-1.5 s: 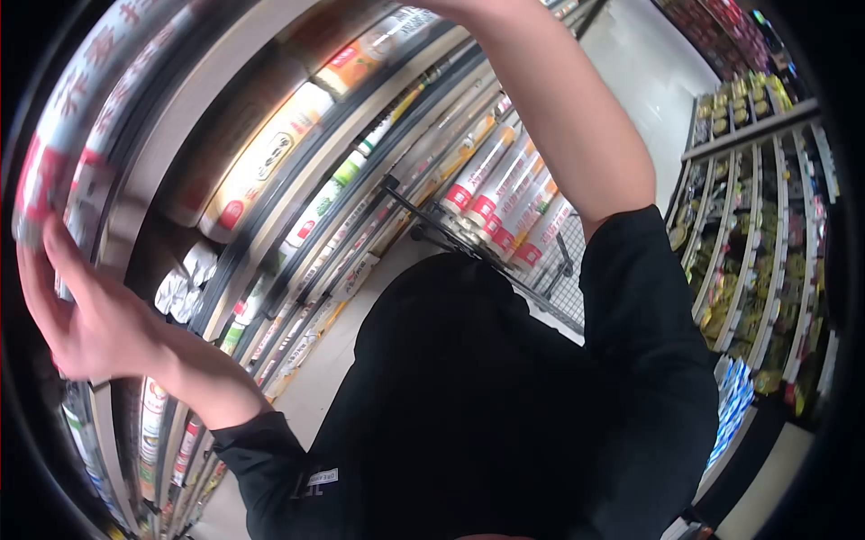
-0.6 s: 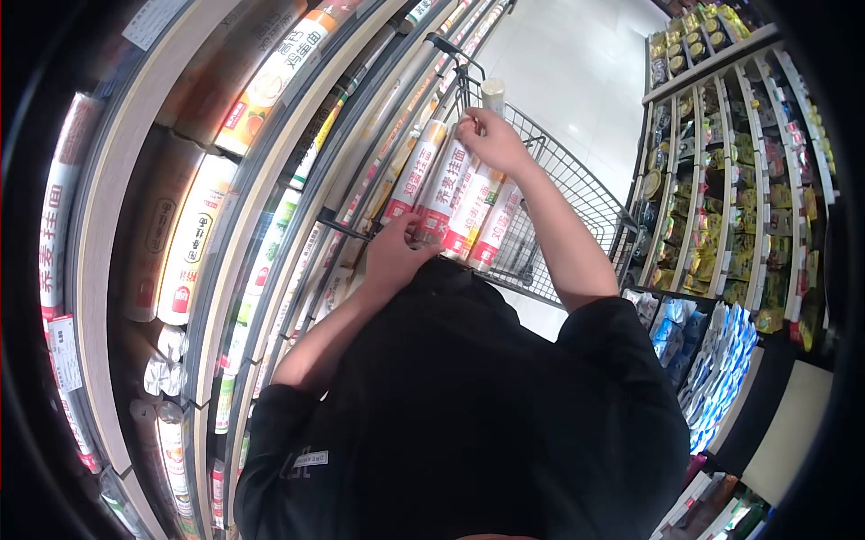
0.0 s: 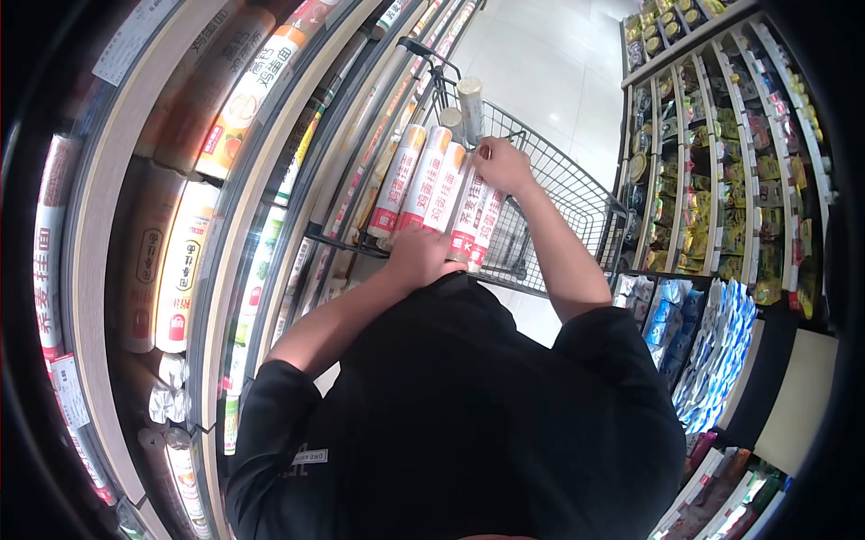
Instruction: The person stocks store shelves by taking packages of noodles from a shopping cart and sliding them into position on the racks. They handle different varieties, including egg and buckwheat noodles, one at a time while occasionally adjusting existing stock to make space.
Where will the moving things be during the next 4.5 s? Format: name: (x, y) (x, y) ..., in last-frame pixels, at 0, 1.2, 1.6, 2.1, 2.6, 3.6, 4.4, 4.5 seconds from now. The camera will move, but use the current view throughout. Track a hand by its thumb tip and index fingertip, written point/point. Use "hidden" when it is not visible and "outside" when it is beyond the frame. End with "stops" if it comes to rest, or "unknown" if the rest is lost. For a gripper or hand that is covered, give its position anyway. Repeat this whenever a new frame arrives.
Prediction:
white and red buckwheat noodle pack: (49, 250) (82, 209) (76, 214) (32, 238) (406, 165) (442, 193) (452, 206) (452, 206)
left hand: (465, 268)/(440, 250) (48, 392)/(48, 402) (43, 365)/(60, 391) unknown
right hand: (475, 158)/(481, 147) (26, 190)/(67, 123) (25, 202)/(70, 137) unknown

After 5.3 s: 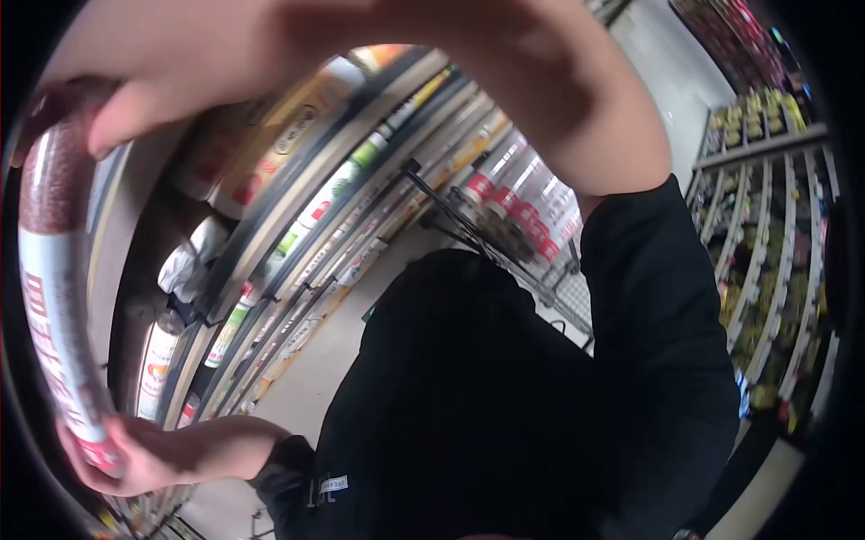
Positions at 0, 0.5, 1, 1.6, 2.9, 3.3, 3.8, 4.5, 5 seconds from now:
white and red buckwheat noodle pack: (57, 290) (508, 179) (525, 179) (527, 187) (527, 187) (527, 187) (531, 170) (534, 170) (544, 165)
white and red buckwheat noodle pack: hidden hidden hidden hidden hidden (547, 154) (567, 193) stops
left hand: (99, 416)/(69, 429) (494, 236)/(487, 184) (526, 232)/(521, 182) (510, 227)/(504, 181) unknown
right hand: (159, 128)/(87, 87) (552, 138)/(549, 121) (560, 134)/(557, 125) (554, 106)/(558, 95) unknown

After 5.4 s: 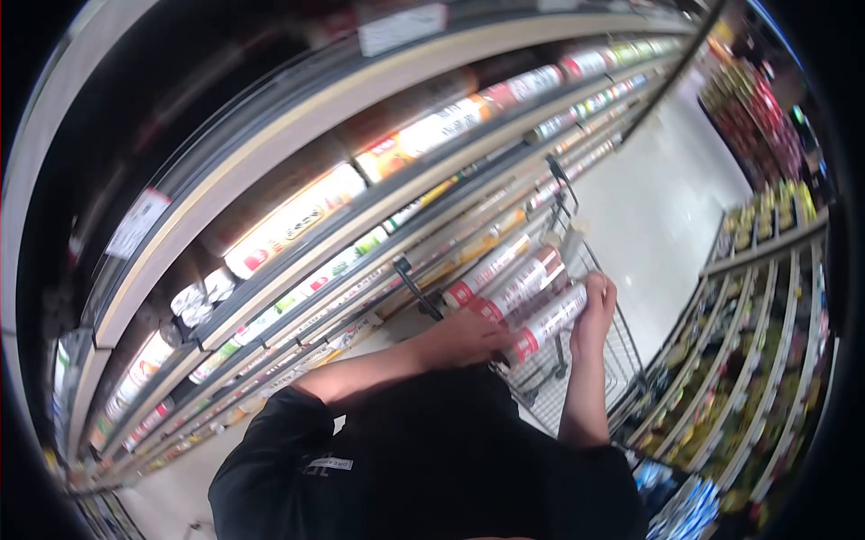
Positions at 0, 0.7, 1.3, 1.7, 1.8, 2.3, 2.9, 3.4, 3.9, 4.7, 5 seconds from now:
white and red buckwheat noodle pack: (519, 286) (519, 286) (519, 286) (519, 286) (519, 286) (519, 286) (510, 292) (349, 258) (147, 118) (170, 123) hidden
white and red buckwheat noodle pack: (549, 321) (198, 227) (92, 224) (92, 233) (94, 235) (94, 235) (94, 235) (94, 235) hidden hidden hidden
left hand: (488, 357)/(517, 337) (124, 373)/(98, 338) (61, 290)/(57, 299) (62, 285)/(61, 273) (56, 286)/(50, 294) (427, 315)/(427, 297) (476, 333)/(472, 298) (271, 339)/(230, 285) (99, 230)/(73, 199) (121, 186)/(118, 163) (221, 315)/(213, 287)
right hand: (594, 281)/(595, 273) (287, 162)/(301, 69) (96, 203)/(101, 156) (86, 225)/(78, 184) (93, 222)/(82, 182) (550, 200)/(554, 191) (550, 247)/(556, 244) (494, 215)/(516, 123) (263, 44)/(297, 10) (225, 86)/(232, 44) (365, 95)/(368, 58)

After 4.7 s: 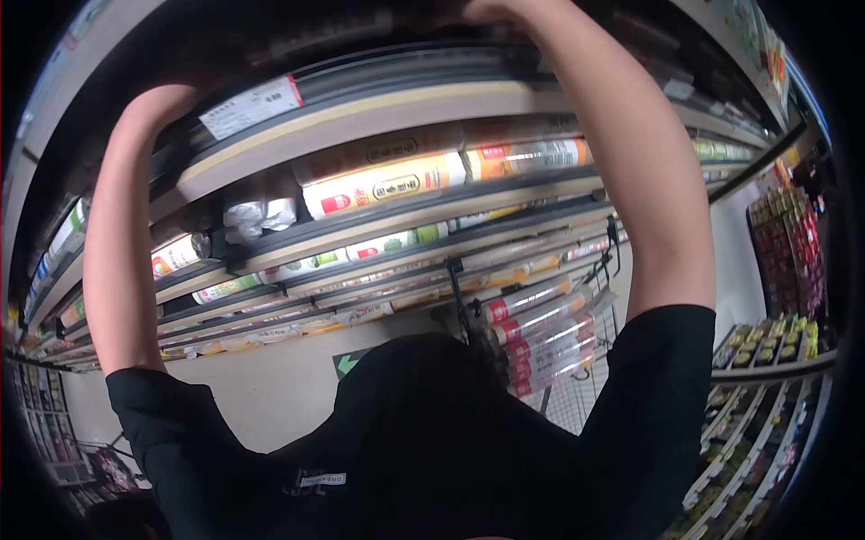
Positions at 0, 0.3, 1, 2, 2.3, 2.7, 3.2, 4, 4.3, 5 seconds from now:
white and red buckwheat noodle pack: hidden hidden hidden hidden hidden hidden hidden (547, 357) (547, 366) (387, 71)
white and red buckwheat noodle pack: (551, 344) (551, 344) (556, 336) (129, 111) (138, 127) (151, 140) (139, 144) stops
white and red buckwheat noodle pack: (331, 32) hidden hidden hidden hidden hidden hidden hidden hidden (269, 27)
left hand: (236, 68)/(241, 46) (334, 237)/(336, 206) (506, 362)/(525, 343) (77, 180)/(69, 164) (91, 177)/(84, 180) (104, 179)/(94, 166) (78, 158)/(70, 155) (514, 375)/(538, 364) (507, 373)/(524, 360) (212, 147)/(189, 72)
right hand: (419, 30)/outside (572, 113)/(575, 84) (590, 309)/(592, 309) (181, 83)/(203, 31) (162, 107)/(194, 57) (182, 122)/(206, 74) (201, 113)/(225, 85) (584, 327)/(584, 331) (601, 331)/(598, 327) (551, 105)/(561, 29)

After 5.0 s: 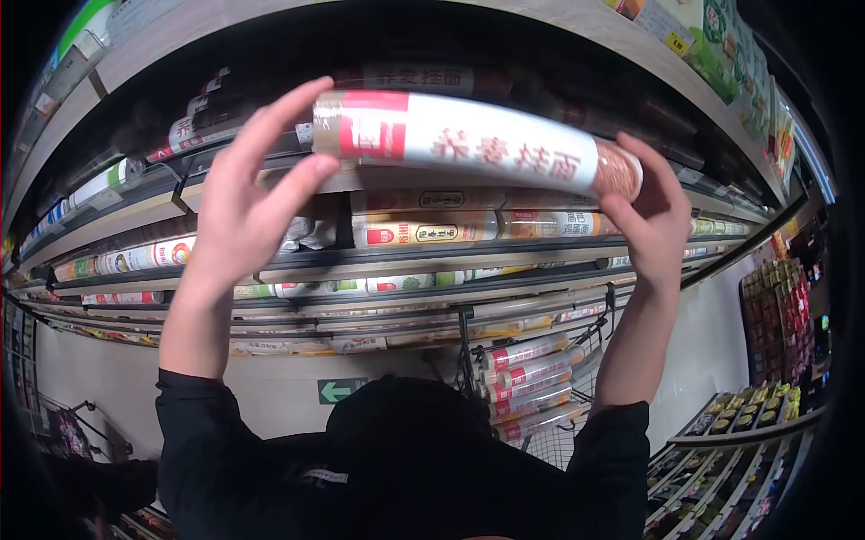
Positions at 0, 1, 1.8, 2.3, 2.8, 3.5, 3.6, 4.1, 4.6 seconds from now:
white and red buckwheat noodle pack: (480, 139) (427, 98) (442, 98) (445, 98) (438, 103) stops
white, red and orange egg noodle pack: (534, 370) (534, 370) (534, 370) (534, 370) (534, 370) (534, 370) (534, 370) (537, 366) (568, 349)
left hand: (335, 164)/(325, 82) (340, 114)/(336, 58) (369, 112)/(358, 53) (381, 110)/(355, 71) (437, 111)/(411, 56) (609, 439)/(593, 449) (639, 455)/(648, 450) (507, 388)/(513, 370) (537, 364)/(547, 332)
right hand: (601, 198)/(617, 136) (517, 49)/(517, 44) (504, 45)/(504, 46) (473, 1)/outside (526, 48)/(534, 32) (564, 390)/(558, 392) (572, 382)/(567, 384) (578, 350)/(572, 350) (614, 346)/(608, 340)

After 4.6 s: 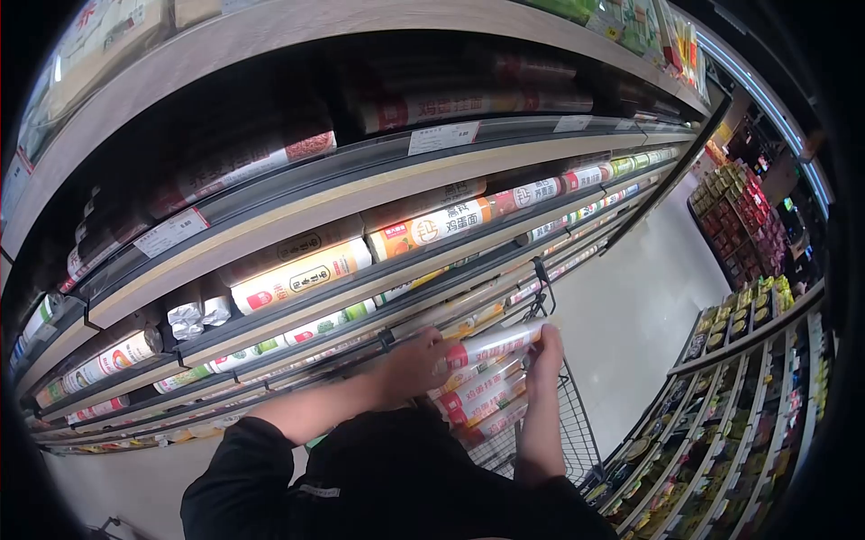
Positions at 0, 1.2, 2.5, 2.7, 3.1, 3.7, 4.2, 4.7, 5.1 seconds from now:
white, red and orange egg noodle pack: (495, 346) (458, 115) (429, 116) stops
white, red and orange egg noodle pack: (497, 421) (497, 421) (525, 403) (542, 399) (582, 380) (614, 360) (630, 348) (646, 206) (592, 102)
black wire shopping cart: (511, 412) (511, 412) (528, 396) (542, 389) (580, 379) (616, 349) stops
left hand: (453, 376)/(456, 340) (397, 120)/(393, 107) (440, 385)/(448, 355) (460, 381)/(467, 352) (503, 364)/(509, 338) (579, 382)/(586, 361) (588, 385)/(599, 361) (604, 237)/(594, 195) (577, 110)/(550, 84)
right hand: (546, 327)/(539, 321) (517, 98)/(526, 110) (544, 403)/(538, 412) (559, 398)/(553, 407) (588, 382)/(591, 390) (619, 343)/(618, 346) (640, 335)/(636, 338) (650, 206)/(644, 187) (623, 106)/(617, 91)

